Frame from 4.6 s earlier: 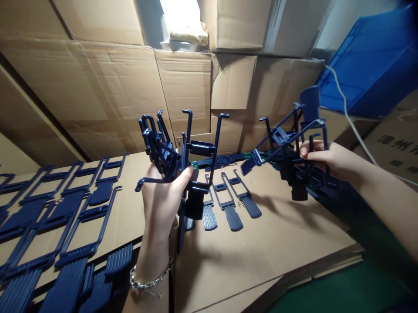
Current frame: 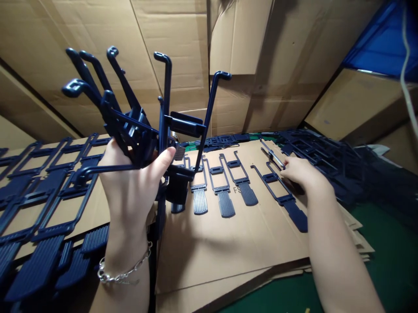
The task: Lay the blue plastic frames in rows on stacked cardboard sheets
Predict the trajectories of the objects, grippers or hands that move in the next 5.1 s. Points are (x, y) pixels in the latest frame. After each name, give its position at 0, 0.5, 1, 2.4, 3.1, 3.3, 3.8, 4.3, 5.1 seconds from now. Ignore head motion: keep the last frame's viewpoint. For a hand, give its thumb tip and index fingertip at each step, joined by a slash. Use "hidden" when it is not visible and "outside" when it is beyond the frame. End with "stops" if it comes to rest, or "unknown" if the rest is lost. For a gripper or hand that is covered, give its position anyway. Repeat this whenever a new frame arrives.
bunch of blue plastic frames: (140, 139) (144, 140) (146, 141) (148, 141) (153, 144) (156, 144) (166, 148) (180, 153) (102, 147)
blue plastic frame: (282, 198) (279, 196) (291, 181) (260, 191) (256, 179) stops
blue plastic frame: (280, 165) (277, 163) hidden hidden (286, 183) (283, 183) (279, 175) stops
blue plastic frame: (184, 150) (186, 149) (187, 149) (187, 150) (191, 151) (192, 153) (202, 161) (224, 177) (212, 193)
right hand: (284, 173)/(283, 170) (261, 186)/(266, 167) (277, 167)/(284, 156) (245, 185)/(244, 174) (275, 178)/(282, 172) (274, 186)/(280, 179) (262, 158)/(268, 150) (222, 224)/(210, 193) (220, 199)/(218, 215)

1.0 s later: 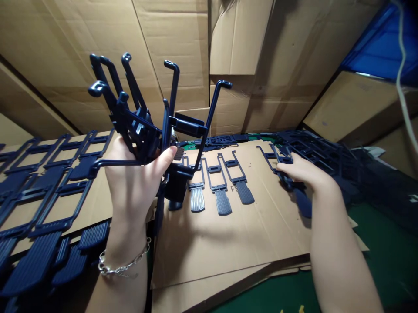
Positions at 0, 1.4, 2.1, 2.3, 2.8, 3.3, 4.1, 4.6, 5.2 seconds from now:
bunch of blue plastic frames: (145, 139) (147, 139) (152, 141) (155, 142) (165, 146) (178, 151) (101, 143) (18, 135) (66, 140)
blue plastic frame: (287, 181) (257, 191) (253, 179) stops
blue plastic frame: hidden hidden (283, 183) (280, 183) (276, 175) stops
blue plastic frame: (185, 148) (185, 149) (189, 150) (190, 151) (200, 160) (222, 175) (208, 191) (187, 220) (173, 226)
left hand: (175, 147)/(155, 141) (173, 147)/(155, 142) (175, 149)/(160, 147) (176, 151)/(162, 144) (188, 155)/(172, 148) (208, 166)/(189, 157) unknown
right hand: (275, 167)/(282, 156) (243, 184)/(241, 174) (272, 178)/(279, 172) (272, 186)/(278, 179) (260, 158)/(266, 150) (218, 221)/(207, 191) (217, 196)/(215, 212) (183, 242)/(182, 246) (168, 243)/(174, 232)

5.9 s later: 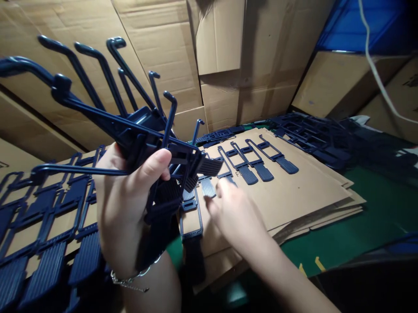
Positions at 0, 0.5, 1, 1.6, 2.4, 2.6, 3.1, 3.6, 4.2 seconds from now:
bunch of blue plastic frames: (151, 139) (177, 137) (118, 131) (130, 126) (141, 131) (158, 134) (199, 149) (161, 141) (189, 150)
blue plastic frame: hidden (200, 195) (230, 215) (237, 215) (221, 228) (220, 226) stops
blue plastic frame: hidden hidden hidden hidden hidden hidden (219, 187) (239, 207) (250, 220)
right hand: (209, 198)/(215, 199) (174, 225)/(193, 185) (224, 232)/(223, 212) (242, 219)/(235, 204) (223, 239)/(225, 209) (216, 229)/(225, 202) (225, 209)/(223, 208) unknown

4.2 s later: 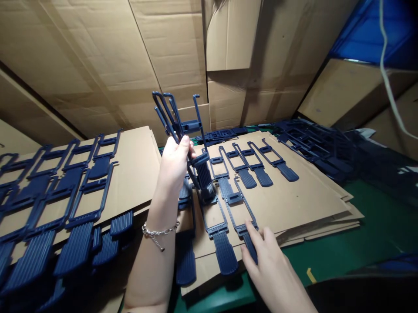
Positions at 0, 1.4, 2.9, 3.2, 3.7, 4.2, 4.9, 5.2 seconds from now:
bunch of blue plastic frames: (189, 148) (201, 156) (190, 152) (170, 149) (201, 156) hidden hidden hidden
blue plastic frame: (246, 224) (242, 215) stops
blue plastic frame: hidden (210, 160) (265, 217) (264, 217) (263, 210) stops
blue plastic frame: hidden hidden hidden hidden hidden (257, 172) (291, 215) (289, 207)
blue plastic frame: hidden hidden hidden hidden hidden (206, 161) (198, 155) (210, 160)
left hand: (190, 135)/(188, 143) (212, 145)/(209, 145) (197, 138)/(196, 140) (178, 134)/(178, 137) (209, 147)/(211, 148) (223, 152)/(228, 148) (209, 148)/(219, 154) (217, 157)/(224, 170)
right hand: (248, 242)/(245, 220) (206, 177)/(212, 147) (252, 195)/(253, 184) (216, 186)/(216, 172) (224, 164)/(222, 161) (262, 191)/(280, 163) (294, 225)/(294, 212) (289, 209)/(292, 199)

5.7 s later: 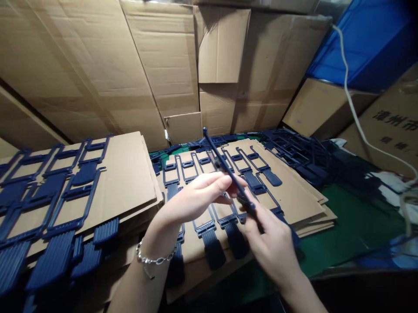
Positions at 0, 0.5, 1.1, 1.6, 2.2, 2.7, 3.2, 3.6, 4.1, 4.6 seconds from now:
blue plastic frame: (240, 193) (307, 214) (294, 207) (297, 204) (297, 204) (297, 204) (297, 201) (299, 196) (301, 198) (305, 195)
left hand: (232, 179)/(243, 188) (189, 168)/(187, 164) (167, 211)/(165, 222) (166, 231)/(167, 244) (167, 226)/(168, 236) (173, 215)/(175, 226) (174, 214)/(176, 221) (175, 216)/(175, 222) (175, 218)/(176, 223) (175, 216)/(177, 218)
right hand: (249, 216)/(246, 191) (311, 216)/(307, 207) (294, 199)/(293, 191) (288, 186)/(292, 180) (291, 186)/(286, 181) (298, 183)/(294, 181) (271, 177)/(269, 169) (276, 176)/(275, 167) (275, 182)/(288, 157) (274, 175)/(278, 155)

